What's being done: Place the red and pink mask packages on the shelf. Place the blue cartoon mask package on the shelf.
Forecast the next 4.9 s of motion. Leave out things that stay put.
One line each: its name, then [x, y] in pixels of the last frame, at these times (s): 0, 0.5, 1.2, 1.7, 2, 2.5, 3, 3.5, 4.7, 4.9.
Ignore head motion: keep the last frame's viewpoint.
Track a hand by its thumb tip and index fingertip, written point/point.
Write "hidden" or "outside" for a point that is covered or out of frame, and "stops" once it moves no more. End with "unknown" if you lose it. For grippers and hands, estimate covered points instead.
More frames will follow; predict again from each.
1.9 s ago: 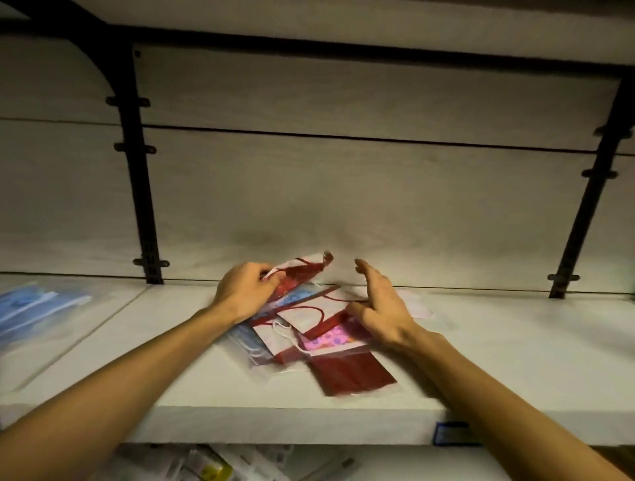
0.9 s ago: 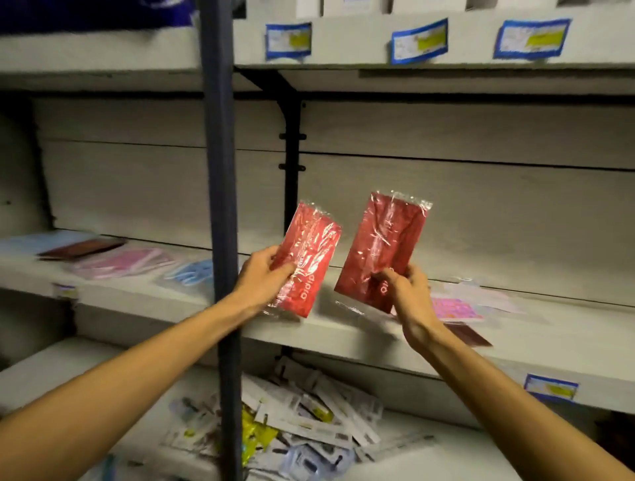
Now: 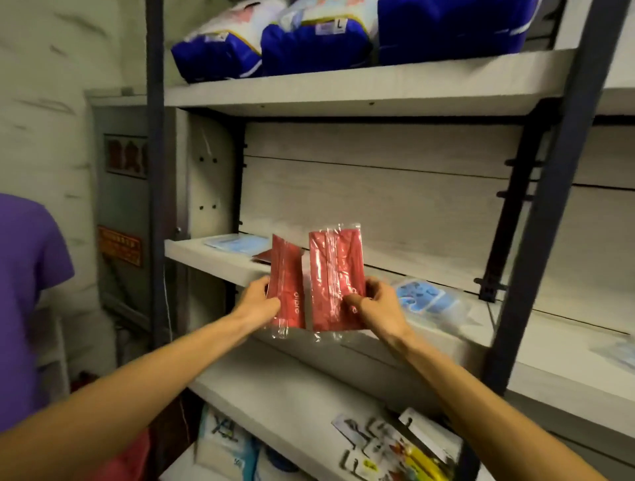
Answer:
red mask package: [286, 284] [265, 240] [268, 254] hidden hidden hidden hidden hidden hidden hidden
red mask package: [336, 279] [299, 242] [289, 256] [278, 254] stops
left hand: [291, 304]/[290, 290] [262, 252]/[259, 234] [267, 250]/[275, 246] [309, 260]/[315, 242] [401, 331]/[415, 305] outside outside outside outside outside/[619, 291]
right hand: [347, 295]/[344, 284] [304, 247]/[308, 239] [283, 257]/[306, 247] [338, 270]/[353, 250] [466, 339]/[463, 328] outside outside outside outside outside

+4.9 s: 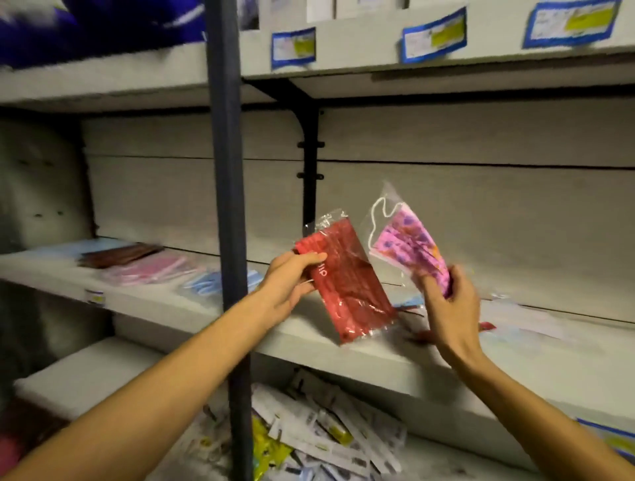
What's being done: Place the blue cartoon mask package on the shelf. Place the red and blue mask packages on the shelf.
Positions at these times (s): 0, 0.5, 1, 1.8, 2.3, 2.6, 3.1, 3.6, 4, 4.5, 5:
red mask package: [345, 280] [87, 342] [54, 311] [114, 248] [115, 254] stops
pink patterned mask package: [409, 246] [131, 278] [110, 240] [146, 271] [148, 266] stops
red mask package: [427, 325] [427, 325] [427, 325] [427, 325] [427, 325] [427, 325] [427, 325] [427, 325] [427, 325] [424, 274] [381, 258]
pink patterned mask package: [524, 318] [524, 318] [524, 318] [524, 318] [524, 318] [524, 318] [524, 318] [524, 318] [524, 318] [500, 313] [517, 276]
left hand: [326, 263]/[326, 253] [106, 299]/[114, 287] [64, 289]/[73, 280] [116, 238]/[120, 230] [134, 240]/[142, 229] [143, 249]/[156, 236] [181, 352]/[197, 342] [356, 337]/[364, 321] [441, 335]/[436, 308] [413, 281]/[409, 287] [369, 268]/[373, 267]
right hand: [420, 272]/[423, 275] [146, 304]/[169, 299] [127, 256]/[141, 262] [143, 257]/[159, 264] [156, 244]/[168, 245] [160, 259]/[180, 241] [242, 355]/[258, 331] [406, 368]/[421, 339] [494, 330]/[518, 307] [493, 315]/[515, 321] [582, 264]/[531, 286]

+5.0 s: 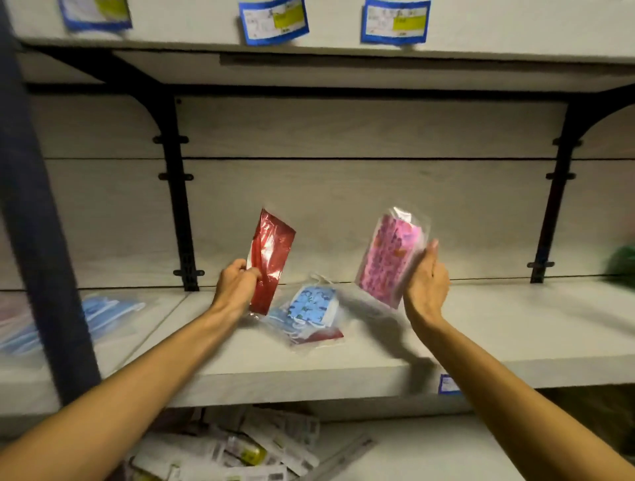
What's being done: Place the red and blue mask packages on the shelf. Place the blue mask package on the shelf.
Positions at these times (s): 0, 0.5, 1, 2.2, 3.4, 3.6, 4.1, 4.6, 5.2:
red mask package: [269, 261] [134, 308] outside outside hidden hidden hidden hidden outside
pink patterned mask package: [391, 258] [223, 302] outside outside stops
blue cartoon mask package: [312, 304] [312, 304] [312, 304] [312, 304] [312, 304] [312, 304] [311, 297] [268, 271] [277, 294]
blue cartoon mask package: hidden hidden hidden hidden hidden hidden hidden [311, 296] [309, 268]
left hand: [257, 274]/[261, 273] [87, 339]/[96, 315] outside outside [235, 368]/[248, 313] [284, 335]/[280, 306] [299, 296]/[299, 274] [266, 284]/[259, 273] [248, 310]/[246, 298]
right hand: [434, 242]/[401, 266] [234, 316]/[231, 303] outside outside [277, 383]/[328, 327] [322, 352]/[362, 306] [343, 303]/[359, 281] [312, 300]/[331, 296] [319, 283]/[316, 252]

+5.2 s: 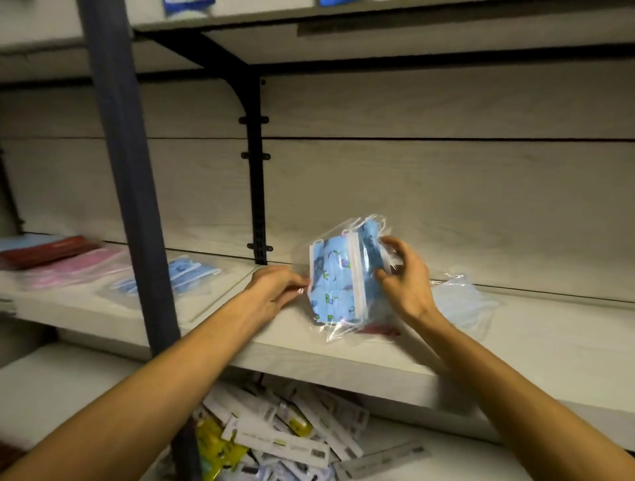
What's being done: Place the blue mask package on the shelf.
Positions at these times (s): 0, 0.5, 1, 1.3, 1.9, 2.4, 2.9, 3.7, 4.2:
blue cartoon mask package: [335, 279] [208, 288] [37, 323] [76, 288] [172, 277] stops
blue cartoon mask package: [371, 256] [248, 242] [41, 284] [95, 255] [157, 222] [45, 234] [41, 319] [289, 312] [281, 306]
left hand: [305, 289]/[305, 277] [164, 293]/[176, 276] [2, 313]/[5, 302] [56, 276]/[46, 272] [155, 257]/[158, 243] [31, 264]/[44, 256] [20, 299]/[27, 285] [280, 336]/[289, 315] [292, 279]/[284, 268]
right hand: [380, 273]/[381, 241] [256, 275]/[276, 239] [68, 306]/[82, 266] [113, 268]/[134, 236] [172, 244]/[182, 213] [68, 250]/[82, 214] [64, 345]/[70, 289] [303, 313]/[330, 291] [350, 301]/[364, 289]

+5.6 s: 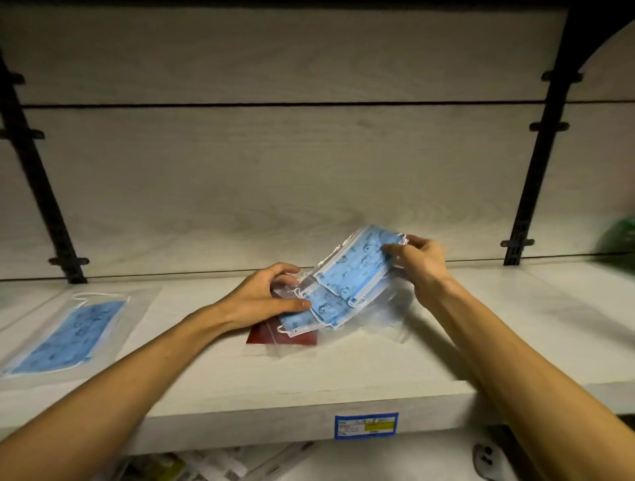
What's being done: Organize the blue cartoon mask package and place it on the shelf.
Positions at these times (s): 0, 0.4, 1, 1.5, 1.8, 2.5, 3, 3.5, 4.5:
bunch of blue cartoon mask packages: [342, 280] [329, 272] [324, 287] [219, 278] [127, 298] [93, 323] stops
red mask package: [278, 332] [278, 332] [278, 332] [278, 332] [278, 332] [278, 332] [277, 317] [256, 293] hidden
blue cartoon mask package: hidden hidden hidden [309, 306] [309, 306] [309, 306] [338, 292] [351, 239] outside
left hand: [307, 306]/[302, 273] [273, 281]/[274, 265] [299, 296]/[295, 277] [210, 268]/[198, 260] [109, 297]/[86, 297] [264, 285]/[243, 265] [301, 312]/[275, 284] [269, 283]/[249, 239] outside
right hand: [386, 251]/[385, 248] [390, 251]/[389, 252] [348, 266]/[350, 271] [257, 258]/[258, 255] [161, 296]/[166, 274] [291, 276]/[309, 253] [352, 291]/[370, 290] [360, 242]/[364, 247] outside

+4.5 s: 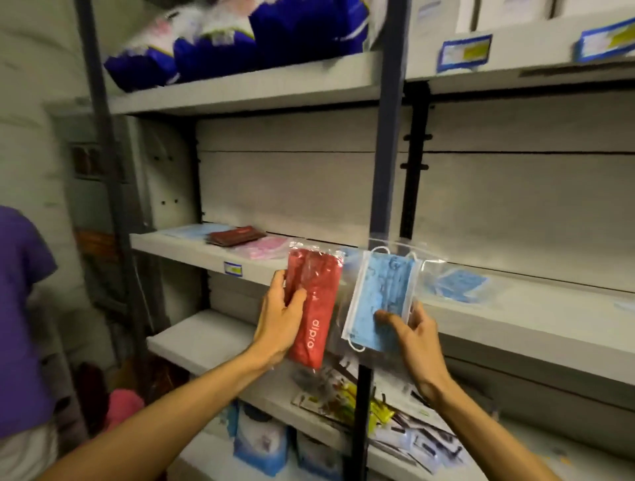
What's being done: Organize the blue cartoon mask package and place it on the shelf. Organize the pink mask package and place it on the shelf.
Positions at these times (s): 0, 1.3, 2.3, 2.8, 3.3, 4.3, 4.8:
red mask package: [313, 305] [220, 229] [222, 226] hidden hidden hidden hidden
blue cartoon mask package: [382, 300] [259, 226] [404, 292] [466, 284] [461, 288] stops
left hand: [304, 286]/[304, 273] [228, 234]/[223, 225] [353, 308]/[366, 304] [457, 307]/[459, 284] [499, 273]/[474, 268] outside [590, 253]/[584, 267]
right hand: [380, 314]/[386, 296] [262, 227]/[270, 221] [414, 296]/[425, 308] [472, 279]/[482, 282] [542, 284]/[555, 278] outside outside

